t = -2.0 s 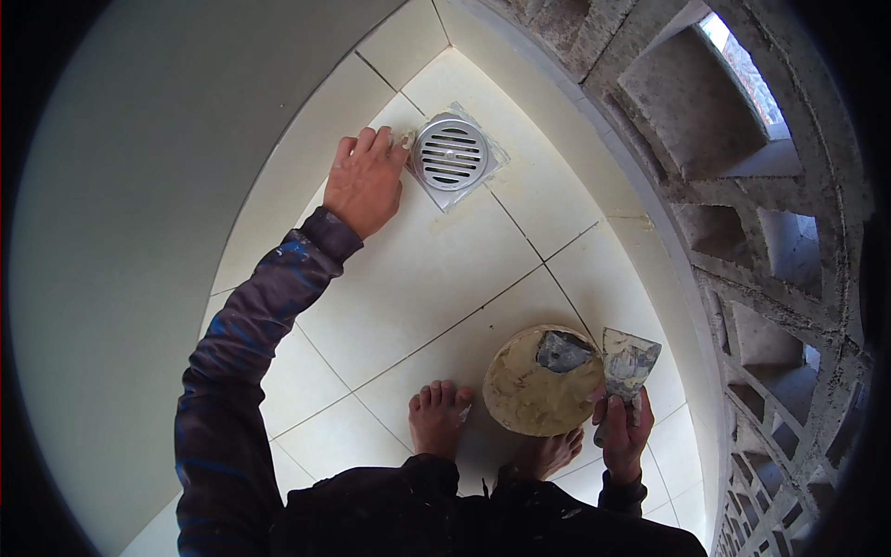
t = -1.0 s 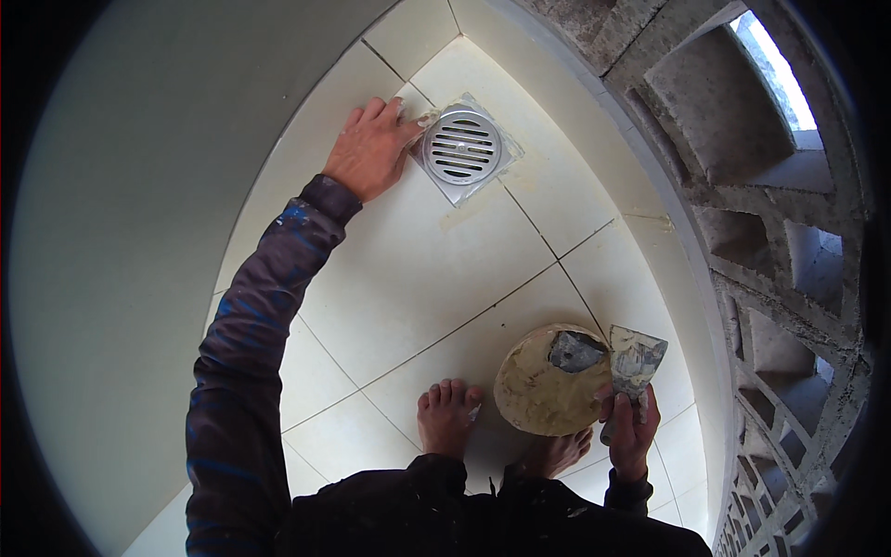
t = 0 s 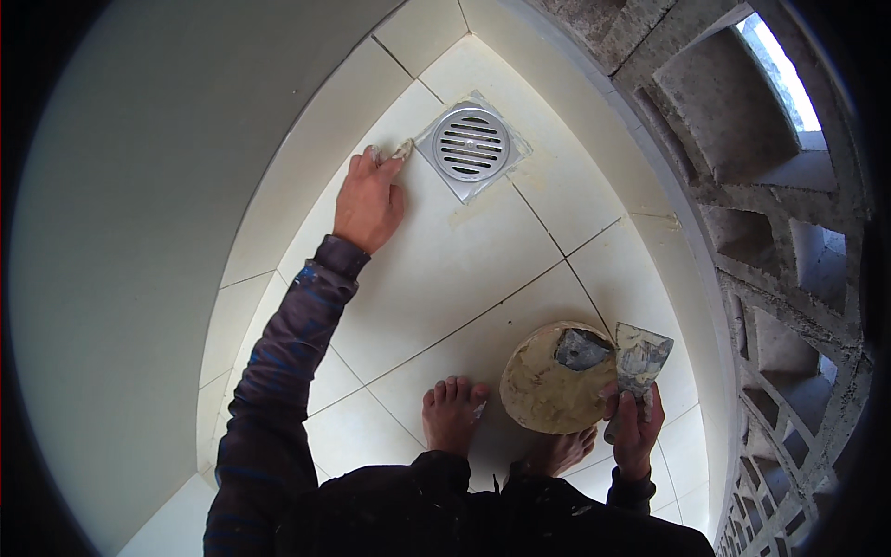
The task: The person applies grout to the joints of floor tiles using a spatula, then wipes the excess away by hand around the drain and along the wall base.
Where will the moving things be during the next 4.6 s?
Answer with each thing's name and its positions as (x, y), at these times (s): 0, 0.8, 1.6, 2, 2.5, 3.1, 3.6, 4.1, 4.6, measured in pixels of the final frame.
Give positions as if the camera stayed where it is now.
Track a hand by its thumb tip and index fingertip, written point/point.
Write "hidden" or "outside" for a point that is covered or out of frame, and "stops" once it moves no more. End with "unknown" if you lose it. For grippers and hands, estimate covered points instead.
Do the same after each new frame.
metal putty knife: (639, 370) (643, 419) (651, 453) (652, 452) (644, 413) (644, 413) (646, 411) (649, 410) (642, 403)
left hand: (388, 188)/(401, 160) (442, 282)/(456, 249) (520, 467)/(515, 454) (449, 352)/(446, 333) (428, 204)/(414, 183) (478, 249)/(450, 233) (498, 291)/(474, 262) (471, 264)/(461, 232) (427, 223)/(427, 195)
right hand: (629, 394)/(621, 385) (633, 442)/(626, 428) (638, 475)/(637, 455) (633, 475)/(632, 457) (633, 435)/(626, 423) (633, 439)/(630, 422) unknown

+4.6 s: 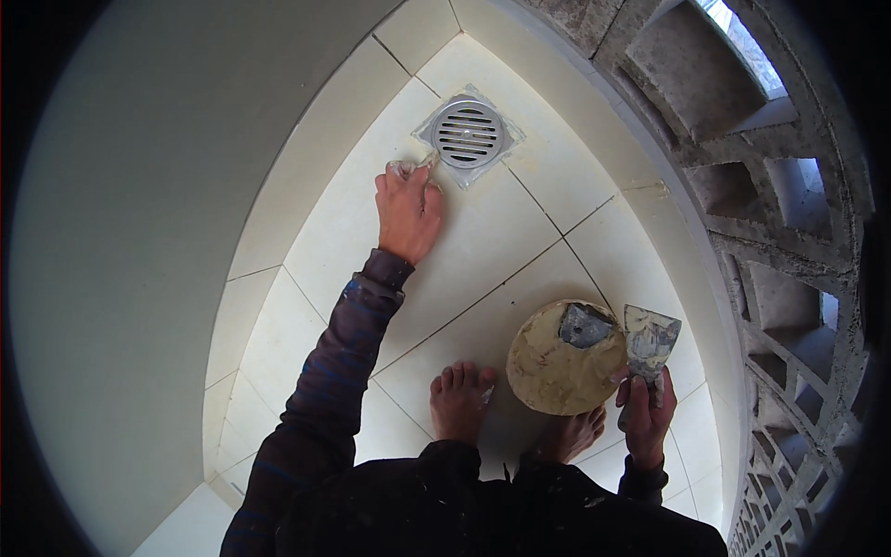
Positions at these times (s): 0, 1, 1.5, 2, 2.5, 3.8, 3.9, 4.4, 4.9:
metal putty knife: (647, 352) (616, 364) (543, 409) (644, 472) (643, 511) (662, 455) stops
left hand: (431, 192)/(429, 168) (364, 359)/(431, 353) (345, 435)/(414, 438) (393, 275)/(388, 247) (451, 225)/(437, 195) (465, 251)/(465, 212) (470, 249)/(469, 214) (483, 227)/(495, 191) (476, 235)/(494, 200)
right hand: (641, 379)/(633, 366) (558, 415)/(583, 370) (480, 467)/(502, 420) (613, 489)/(628, 481) (573, 418)/(592, 405) (635, 462)/(647, 456) stops

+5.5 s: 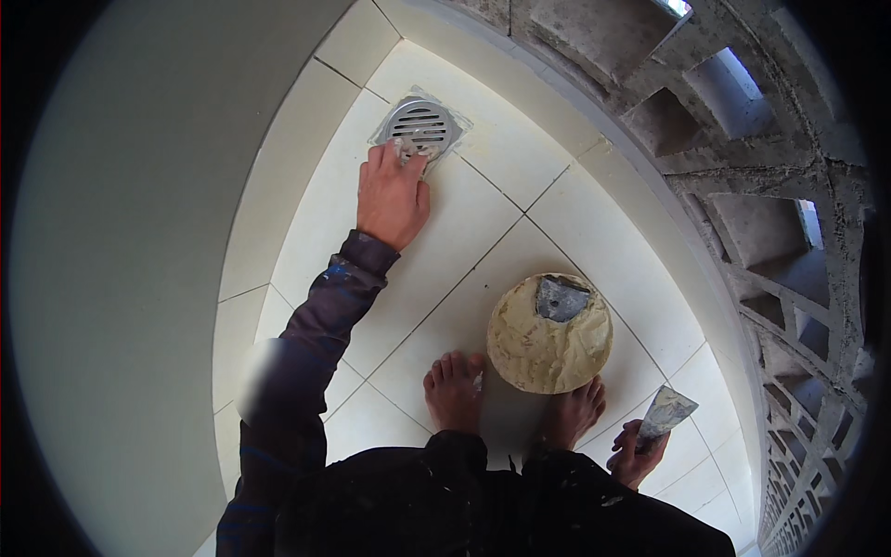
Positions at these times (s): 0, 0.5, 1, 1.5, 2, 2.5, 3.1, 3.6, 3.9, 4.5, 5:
metal putty knife: (663, 416) (665, 415) (667, 416) (667, 412) (668, 412) (670, 413) (671, 411) (669, 407) (672, 405) (669, 401) (673, 398)
left hand: (413, 185)/(421, 157) (423, 188)/(434, 160) (435, 169)/(448, 137) (450, 159)/(460, 134) (463, 154)/(474, 134) (456, 192)/(468, 140) (459, 173)/(467, 136) (454, 168)/(464, 135) (453, 167)/(463, 137) (462, 149)/(468, 122) (461, 152)/(473, 123)

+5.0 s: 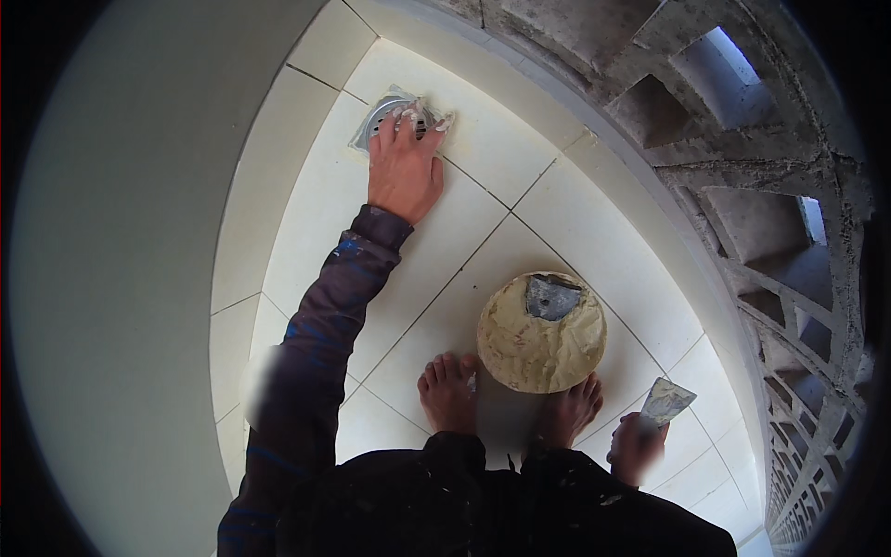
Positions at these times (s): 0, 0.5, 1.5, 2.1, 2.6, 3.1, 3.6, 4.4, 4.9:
metal putty knife: (664, 405) (663, 409) (644, 408) (625, 429) (635, 437) (636, 432) (633, 434) (597, 395) (326, 204)
left hand: (430, 159)/(441, 127) (417, 184)/(428, 154) (316, 166)/(328, 144) (301, 246)/(300, 222) (317, 220)/(308, 186) (330, 229)/(336, 191) (350, 250)/(361, 212) (321, 238)/(302, 208) (289, 284)/(269, 262)
right hand: (631, 419)/(643, 412) (629, 421)/(641, 415) (614, 420)/(626, 413) (598, 449)/(612, 433) (608, 460)/(619, 443) (607, 454)/(620, 439) (604, 454)/(617, 440) (576, 428)/(579, 408) (350, 224)/(347, 210)

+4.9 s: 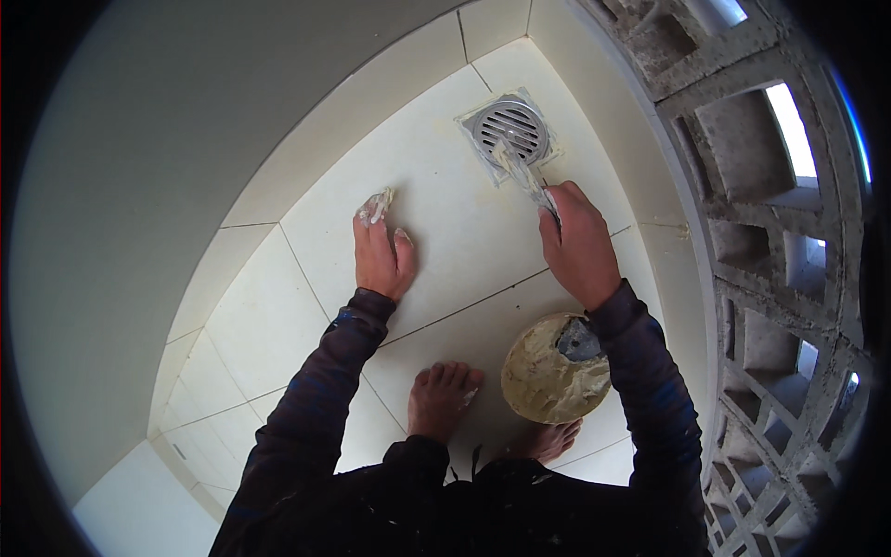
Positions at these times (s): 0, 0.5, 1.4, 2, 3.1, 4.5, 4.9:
metal putty knife: (526, 178) (505, 167) (502, 159) (499, 158) (500, 165) (672, 330) (555, 173)
left hand: (396, 234)/(384, 198) (395, 227)/(387, 193) (397, 227)/(389, 194) (401, 224)/(392, 190) (400, 228)/(391, 192) (510, 223)/(513, 180) (396, 184)/(390, 149)
right hand: (548, 214)/(548, 197) (530, 196)/(528, 182) (521, 189)/(519, 175) (517, 185)/(517, 176) (512, 196)/(514, 183) (667, 365)/(692, 309) (568, 203)/(578, 145)

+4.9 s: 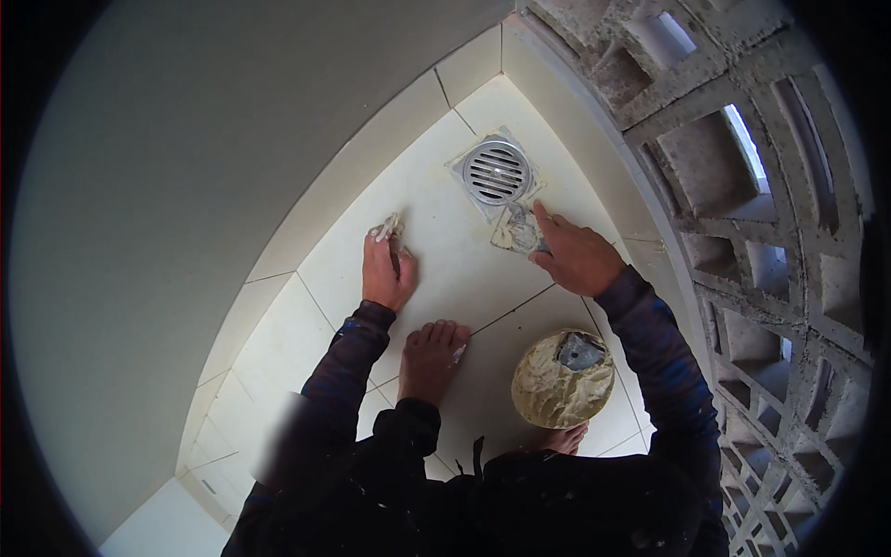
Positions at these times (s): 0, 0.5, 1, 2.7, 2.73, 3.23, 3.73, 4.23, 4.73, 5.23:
metal putty knife: (523, 233) (569, 315) (682, 377) (686, 394) (686, 394) (684, 388) (683, 387) (684, 386) (684, 394) (675, 392)
left hand: (400, 251)/(392, 224) (427, 264)/(426, 237) (574, 294)/(576, 262) (589, 291)/(598, 254) (588, 289)/(596, 252) (594, 300)/(601, 274) (595, 319)/(609, 292) (601, 316)/(612, 294) (579, 421)/(586, 409) (566, 432)/(562, 417)
right hand: (535, 256)/(541, 205) (583, 343)/(589, 287) (681, 409)/(700, 368) (682, 421)/(701, 388) (682, 421)/(701, 388) (680, 419)/(699, 383) (678, 420)/(696, 383) (679, 418)/(698, 381) (679, 423)/(700, 388) (668, 424)/(689, 387)

